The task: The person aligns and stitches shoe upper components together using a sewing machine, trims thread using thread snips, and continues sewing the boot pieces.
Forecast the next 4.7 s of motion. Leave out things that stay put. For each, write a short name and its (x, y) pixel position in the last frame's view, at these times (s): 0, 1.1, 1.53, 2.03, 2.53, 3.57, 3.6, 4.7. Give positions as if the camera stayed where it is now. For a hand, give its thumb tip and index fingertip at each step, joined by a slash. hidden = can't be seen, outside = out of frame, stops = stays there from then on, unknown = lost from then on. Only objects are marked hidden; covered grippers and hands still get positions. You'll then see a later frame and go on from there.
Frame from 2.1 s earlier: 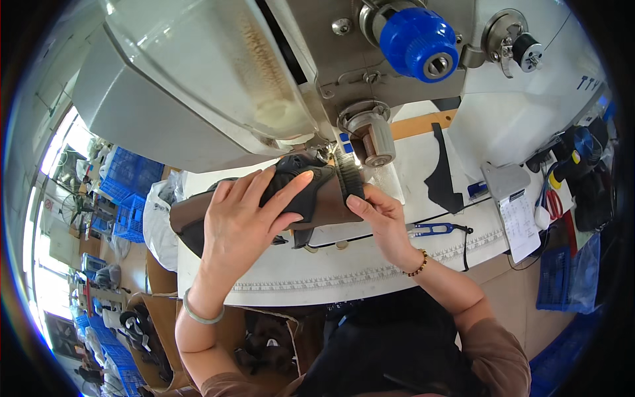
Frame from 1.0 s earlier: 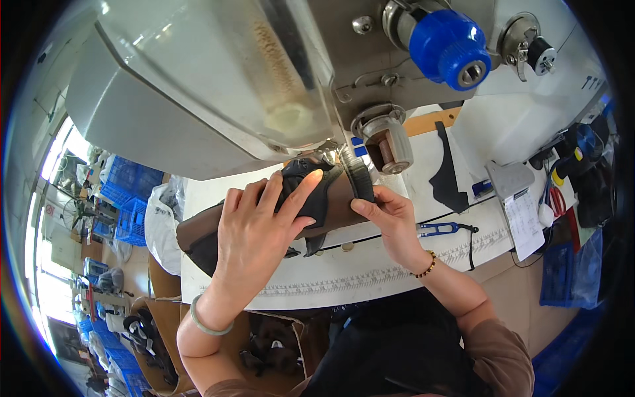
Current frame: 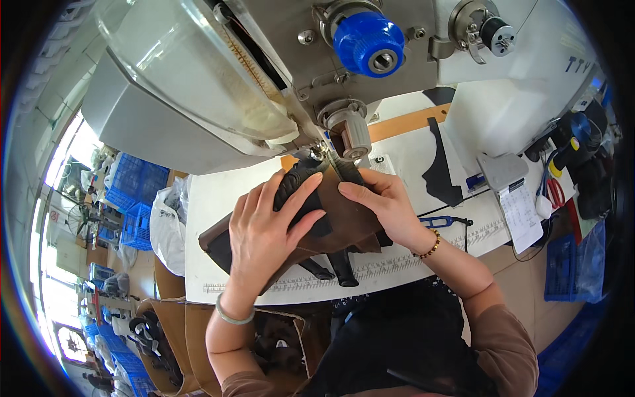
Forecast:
brown and black leather boot upper: (303, 220) (293, 214) (298, 212) (300, 215) (300, 216) (295, 209) (296, 209) (282, 213)
left hand: (318, 217)/(317, 179) (318, 200)/(312, 171) (312, 208)/(304, 172) (305, 210)/(307, 176) (304, 210)/(306, 176) (301, 200)/(302, 171) (301, 201)/(301, 173) (361, 227)/(343, 194)
right hand: (343, 188)/(338, 190) (346, 181)/(353, 200) (372, 189)/(356, 192) (358, 201)/(347, 187) (364, 191)/(354, 190) (349, 193)/(348, 194) (349, 193)/(348, 193) (364, 227)/(352, 204)

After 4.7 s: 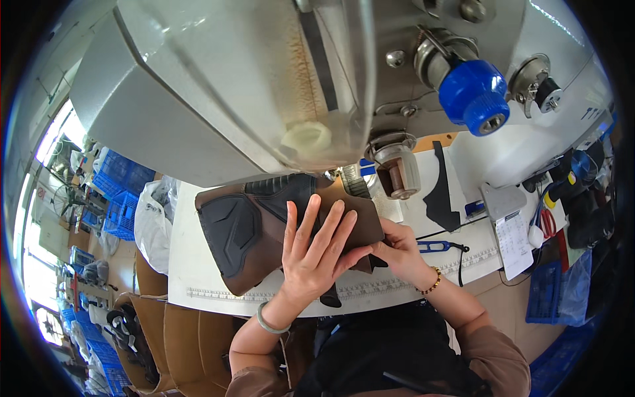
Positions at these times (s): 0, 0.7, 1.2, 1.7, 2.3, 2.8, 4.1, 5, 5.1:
brown and black leather boot upper: (283, 226) (276, 222) (270, 207) (277, 191) (284, 183) (289, 182) (270, 229) (254, 221) (251, 221)
left hand: (363, 247)/(350, 213) (352, 235)/(347, 197) (343, 231)/(339, 197) (334, 216)/(341, 192) (327, 206)/(330, 197) (314, 199)/(326, 186) (329, 233)/(322, 193) (320, 220)/(338, 204) (321, 219)/(338, 203)
right hand: (365, 247)/(354, 223) (361, 243)/(351, 218) (335, 266)/(333, 240) (338, 292)/(321, 272) (381, 183)/(365, 175) (381, 181)/(367, 163) (332, 271)/(327, 253) (337, 243)/(331, 226) (337, 240)/(332, 222)

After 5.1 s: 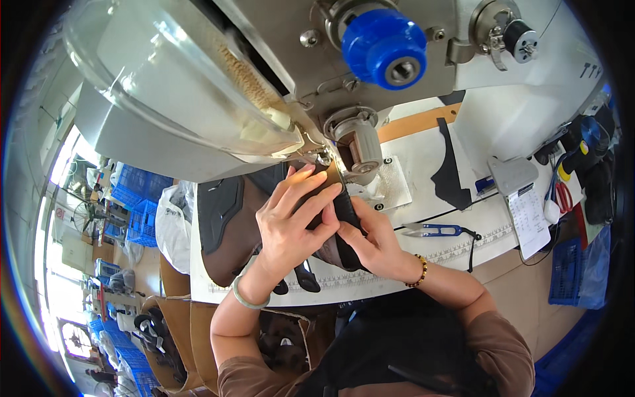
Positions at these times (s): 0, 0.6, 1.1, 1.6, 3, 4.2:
brown and black leather boot upper: (254, 213) (251, 216) (250, 214) (282, 213) (315, 250) (333, 245)
left hand: (322, 205)/(335, 188) (319, 196)/(324, 184) (314, 180)/(314, 169) (309, 193)/(299, 158) (342, 195)/(309, 150) (335, 190)/(309, 158)
right hand: (339, 225)/(333, 208) (336, 223)/(331, 214) (337, 209)/(331, 199) (328, 218)/(326, 209) (357, 178)/(372, 193) (364, 167)/(376, 171)

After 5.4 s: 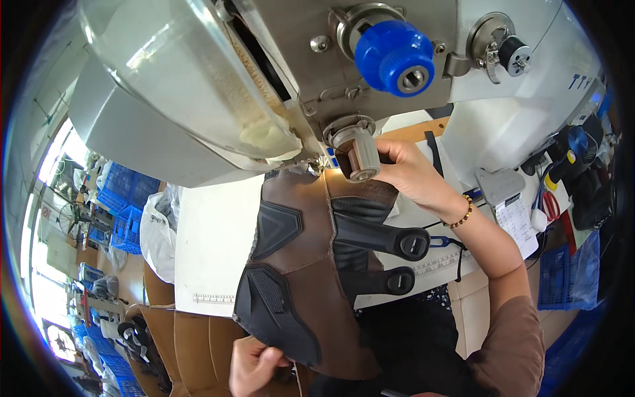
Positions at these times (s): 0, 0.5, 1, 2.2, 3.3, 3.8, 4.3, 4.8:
brown and black leather boot upper: (316, 253) (300, 244) (287, 212) (272, 213) (271, 207) stops
left hand: (262, 334)/(279, 350) (212, 290)/(232, 296) (320, 333)/(318, 328) (320, 233)/(335, 197) (320, 229)/(328, 191) (315, 239)/(334, 200) (313, 232)/(330, 191) (311, 232)/(333, 192)
right hand: (355, 168)/(356, 170) (358, 171)/(364, 184) (353, 204)/(351, 207) (350, 236)/(345, 222) (348, 233)/(345, 219) (343, 245)/(338, 238) (342, 233)/(336, 226) (345, 225)/(339, 218)

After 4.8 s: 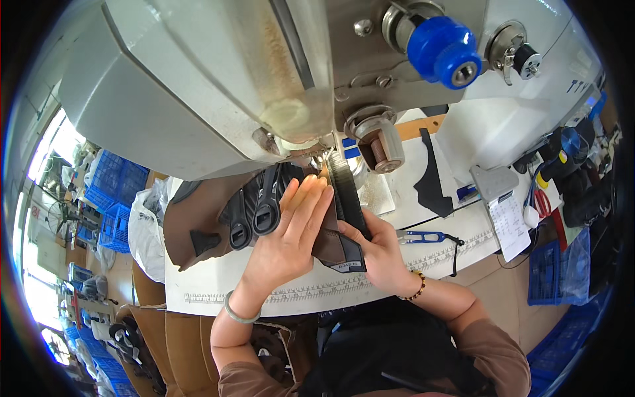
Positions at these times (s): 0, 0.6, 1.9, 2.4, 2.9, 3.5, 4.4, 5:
brown and black leather boot upper: (255, 206) (263, 209) (258, 209) (257, 205) (252, 205) (247, 201) (284, 184) (305, 185)
left hand: (303, 233)/(325, 191) (308, 230)/(327, 192) (307, 208)/(324, 190) (305, 210)/(330, 197) (307, 206)/(333, 188) (303, 206)/(336, 190) (288, 188)/(327, 174) (274, 185)/(300, 201)
right hand: (339, 224)/(331, 218) (346, 211)/(334, 204) (364, 184)/(345, 202) (342, 128)/(343, 136) (328, 146)/(322, 139) (342, 139)/(335, 140) (354, 110)/(351, 125) (361, 119)/(358, 125)

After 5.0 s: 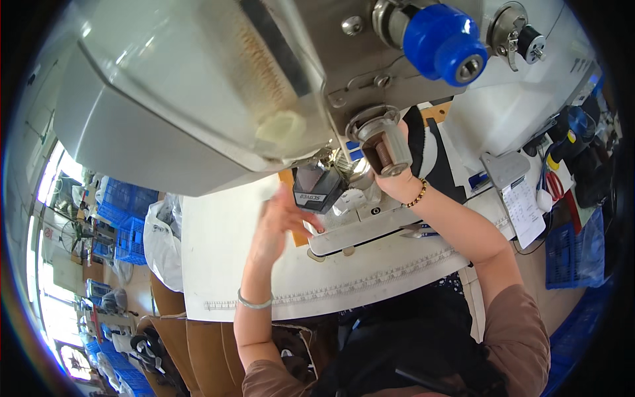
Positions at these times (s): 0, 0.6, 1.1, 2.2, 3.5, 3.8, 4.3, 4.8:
brown and black leather boot upper: (316, 186) (303, 176) (306, 176) (303, 173) (304, 175) (299, 175) (295, 175) (305, 173)
blue thread snips: (424, 231) (424, 231) (424, 231) (374, 195) (392, 184) (393, 186) (399, 185) (365, 182)
left hand: (284, 189)/(312, 201) (325, 179)/(327, 170) (306, 178)/(319, 168) (310, 174)/(320, 166) (329, 178)/(326, 184) (324, 178)/(322, 180) (321, 174)/(321, 175) (284, 161)/(305, 158)
right hand: (365, 114)/(364, 121) (363, 136)/(362, 130) (403, 208)/(402, 197) (376, 209)/(374, 176) (394, 168)/(368, 149) (393, 173)/(364, 158) (396, 175)/(382, 147) (372, 195)/(364, 169)

